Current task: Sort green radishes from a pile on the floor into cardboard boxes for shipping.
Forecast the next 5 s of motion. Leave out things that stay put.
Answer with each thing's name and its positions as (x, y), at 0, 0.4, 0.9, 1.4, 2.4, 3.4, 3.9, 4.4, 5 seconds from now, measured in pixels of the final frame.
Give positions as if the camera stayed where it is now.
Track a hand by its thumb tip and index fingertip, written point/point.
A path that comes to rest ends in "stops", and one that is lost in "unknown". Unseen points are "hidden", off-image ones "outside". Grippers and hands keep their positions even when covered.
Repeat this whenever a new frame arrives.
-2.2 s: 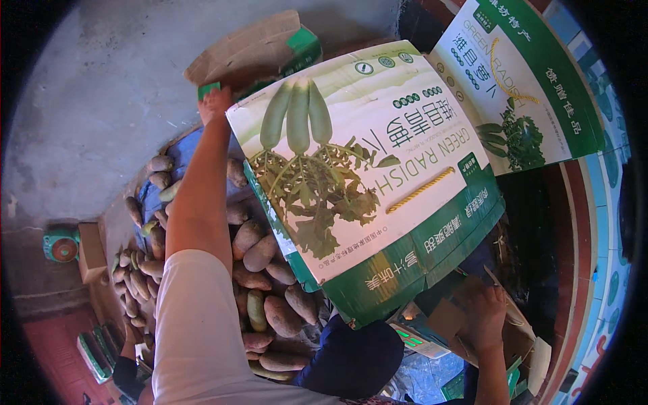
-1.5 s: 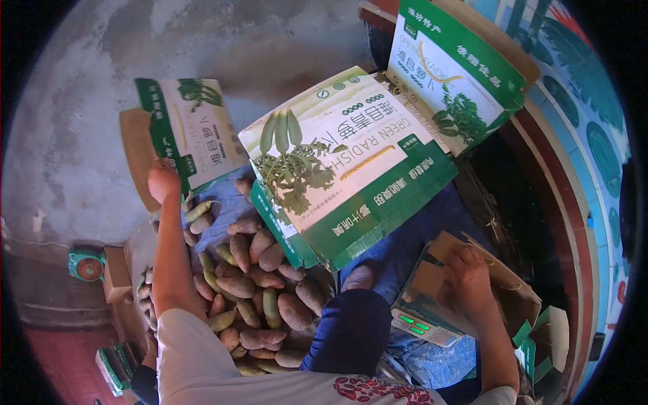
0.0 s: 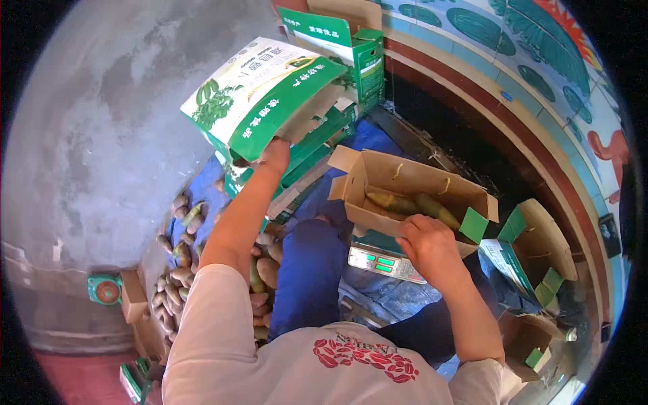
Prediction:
green and white printed radish box: (265, 96) (273, 86) (260, 108) stops
open cardboard box with yellow handles: (413, 200) (411, 198) (401, 202) (402, 204) (406, 207) (399, 202) (399, 203) (409, 202) (408, 207)
left hand: (285, 149)/(283, 145) (292, 139)/(293, 137) (287, 170)/(284, 152) (277, 267)/(272, 258) (280, 289)/(273, 275) (261, 293)/(250, 279) (274, 291)/(272, 286) (272, 282)/(271, 278) (269, 282)/(270, 279)
right hand: (406, 244)/(410, 234) (402, 236)/(402, 225) (400, 238)/(403, 228) (410, 235)/(411, 226) (420, 228)/(423, 221) (423, 229)/(424, 220) (423, 229)/(426, 223) (425, 233)/(429, 225) (427, 228)/(433, 222)

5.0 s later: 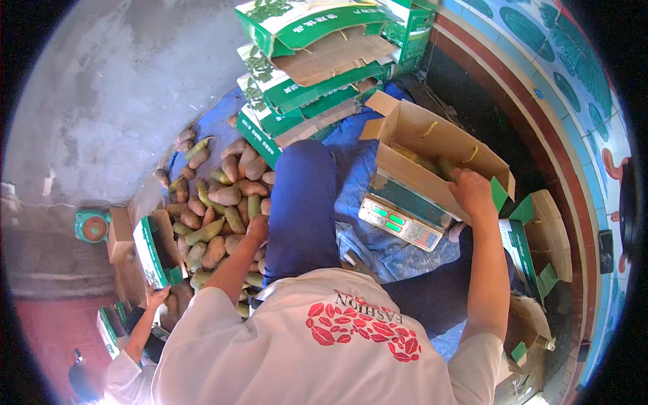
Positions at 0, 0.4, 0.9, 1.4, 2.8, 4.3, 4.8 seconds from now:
left hand: (271, 223)/(271, 221) (272, 225)/(271, 222) (276, 223)/(274, 222) (285, 217)/(285, 213) (279, 223)/(279, 220) (289, 234)/(280, 214) (287, 234)/(273, 214)
right hand: (454, 185)/(459, 181) (451, 184)/(456, 176) (450, 186)/(456, 179) (453, 189)/(457, 180) (454, 190)/(460, 185) (453, 201)/(457, 200) (447, 197)/(449, 193)

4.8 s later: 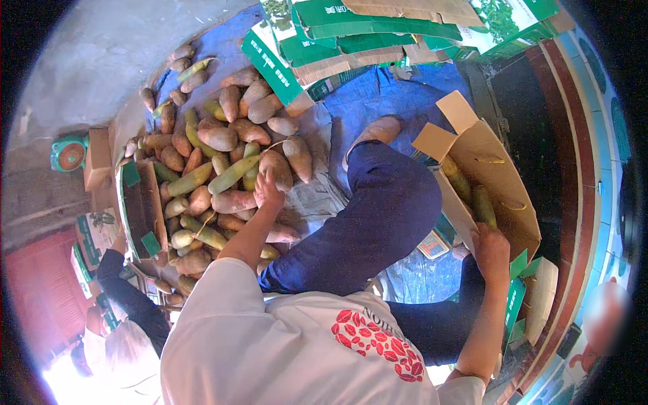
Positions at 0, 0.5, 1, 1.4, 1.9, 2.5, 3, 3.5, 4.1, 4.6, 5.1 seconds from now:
open cardboard box with yellow handles: (484, 182) (482, 185) (482, 184) (487, 193) (492, 204) (488, 190) (481, 190) (487, 186) (484, 185) (487, 188) (489, 195)
long green radish with thin root: (233, 174) (233, 174) (214, 169) (319, 99) (517, 218) hidden hidden hidden hidden hidden hidden
left hand: (282, 195)/(270, 169) (258, 172)/(258, 159) (244, 157)/(238, 151) (279, 87)/(279, 78) (511, 148)/(514, 161) (280, 131)/(282, 128) (273, 219)/(274, 215) (289, 244)/(300, 235) (296, 250)/(302, 241) (286, 218)/(291, 198) (303, 196)/(299, 179)
right hand: (478, 237)/(480, 231) (473, 235)/(478, 230) (467, 228)/(473, 223) (472, 226)/(474, 221) (461, 225)/(470, 219) (468, 226)/(473, 217) (476, 228)/(478, 222) stops

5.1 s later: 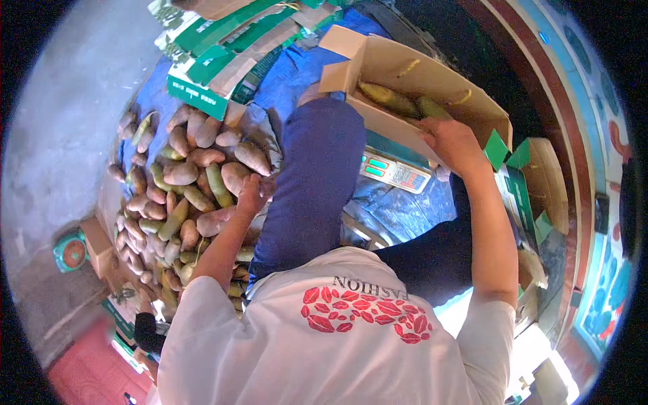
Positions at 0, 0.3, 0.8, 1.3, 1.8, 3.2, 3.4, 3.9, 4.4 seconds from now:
open cardboard box with yellow handles: (420, 96) (415, 97) (411, 96) (406, 96) (403, 92) (403, 91) (403, 89) (412, 94) (482, 112)
left hand: (271, 192)/(260, 180) (270, 194)/(264, 185) (291, 190)/(285, 182) (283, 182)/(280, 176) (284, 187)/(278, 176) (281, 188)/(278, 175) (279, 186)/(275, 177) (288, 170)/(290, 163) (305, 168)/(308, 160)
right hand: (428, 137)/(428, 126) (425, 134)/(427, 121) (425, 136)/(424, 124) (426, 142)/(425, 125) (424, 141)/(424, 127) (427, 139)/(425, 125) (423, 137)/(420, 122) (421, 135)/(419, 122) (430, 290)/(409, 296)

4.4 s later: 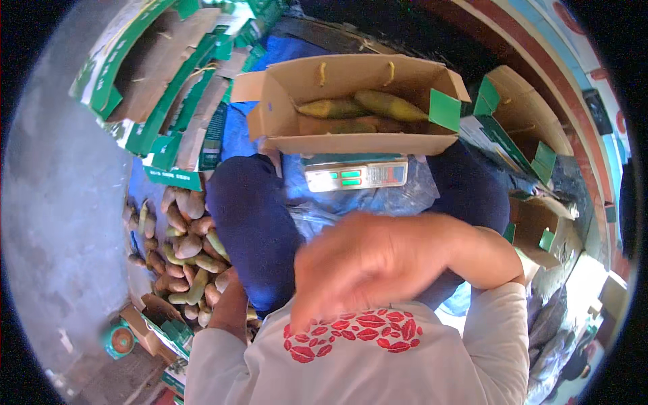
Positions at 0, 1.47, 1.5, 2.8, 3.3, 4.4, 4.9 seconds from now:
open cardboard box with yellow handles: (349, 106) (349, 106) (349, 106) (365, 99) (355, 99) (351, 99) (370, 86)
reddish sweet potato: hidden hidden hidden (321, 109) (333, 110) (335, 104) (335, 104)
left hand: (294, 202)/(294, 194) (266, 258)/(263, 249) (264, 257)/(260, 248) (311, 134)/(314, 95) (307, 107)/(316, 80) (267, 283)/(256, 272) (287, 294)/(281, 285)
right hand: (337, 321)/(312, 329) (396, 372)/(370, 383) (392, 374)/(374, 375) (367, 166)/(364, 155) (368, 160)/(368, 153) (362, 126)/(368, 116) (416, 80)/(415, 71)

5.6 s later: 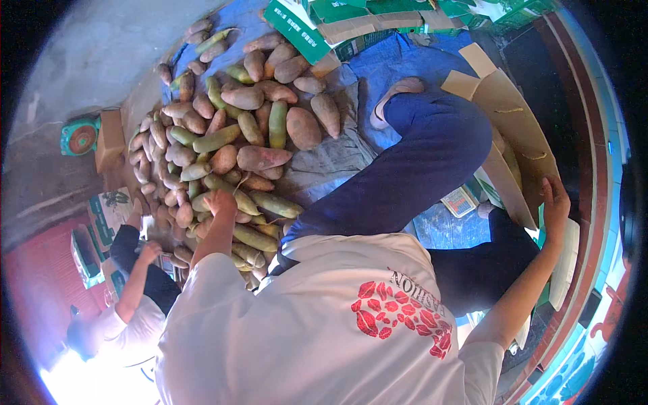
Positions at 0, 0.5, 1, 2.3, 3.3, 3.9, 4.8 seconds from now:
open cardboard box with yellow handles: (511, 142) (502, 134) (507, 144) (525, 162) (514, 154) (508, 145) (509, 136)
plump green radish with thin root: (236, 197) (234, 194) (282, 123) (526, 162) (496, 159) (496, 159) hidden
left hand: (233, 197)/(229, 193) (209, 169)/(205, 171) (249, 122)/(252, 120) (548, 116)/(550, 135) (282, 123)/(280, 122) (276, 171)/(273, 167) (251, 182)/(242, 175)
right hand: (547, 182)/(549, 178) (543, 175)/(543, 171) (541, 186)/(543, 181) (547, 192)/(547, 191) (541, 185)/(542, 184) (528, 179)/(529, 175) (527, 181)/(527, 178)

